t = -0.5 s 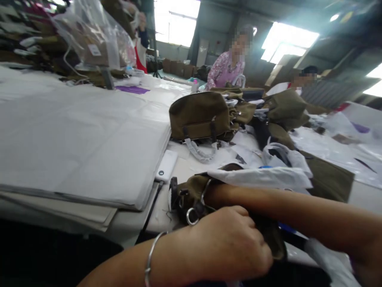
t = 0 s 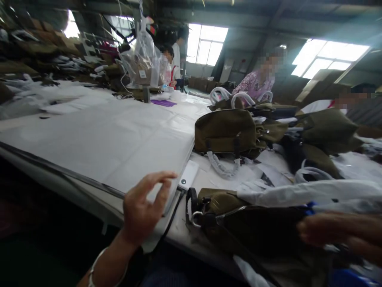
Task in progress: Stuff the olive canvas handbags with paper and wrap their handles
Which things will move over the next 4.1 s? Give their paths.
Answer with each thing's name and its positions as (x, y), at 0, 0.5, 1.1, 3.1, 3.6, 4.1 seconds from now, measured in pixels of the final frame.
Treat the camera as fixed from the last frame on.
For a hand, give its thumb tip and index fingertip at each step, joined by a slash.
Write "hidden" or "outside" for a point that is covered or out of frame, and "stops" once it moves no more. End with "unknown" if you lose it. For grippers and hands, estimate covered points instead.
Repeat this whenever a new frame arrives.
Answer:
white stuffing paper: (110, 147) (110, 147) (120, 139) (145, 165) (181, 159) (227, 135)
left hand: (169, 183)/(173, 174) (163, 166)/(157, 154) (154, 157)/(155, 158) (106, 143)/(98, 142) (192, 155)/(190, 156) (175, 155)/(171, 151)

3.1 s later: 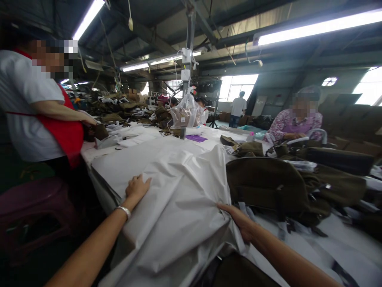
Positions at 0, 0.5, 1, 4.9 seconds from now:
white stuffing paper: (176, 203) (211, 209) (264, 196) hidden
left hand: (151, 176)/(146, 175) (223, 204)/(221, 205) (204, 198)/(200, 192) outside
right hand: (216, 204)/(211, 212) (211, 196)/(204, 201) (276, 193)/(265, 195) unknown

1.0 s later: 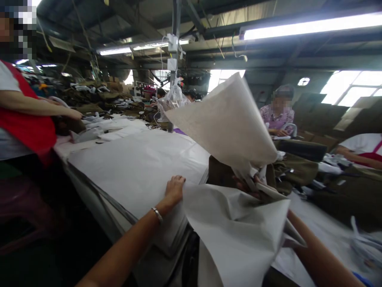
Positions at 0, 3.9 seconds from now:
left hand: (190, 187)/(186, 182) outside

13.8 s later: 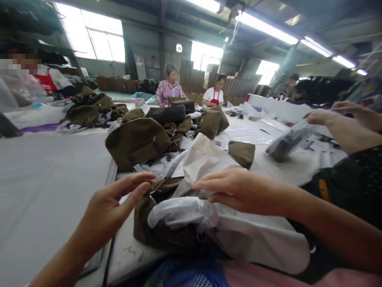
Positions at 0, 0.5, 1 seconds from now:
white stuffing paper: (221, 199) (234, 198) (227, 208)
left hand: (151, 187)/(153, 177) (225, 199)/(224, 159) (217, 201)/(219, 171)
right hand: (207, 200)/(190, 191) (263, 246)/(246, 241) (248, 235)/(218, 205)

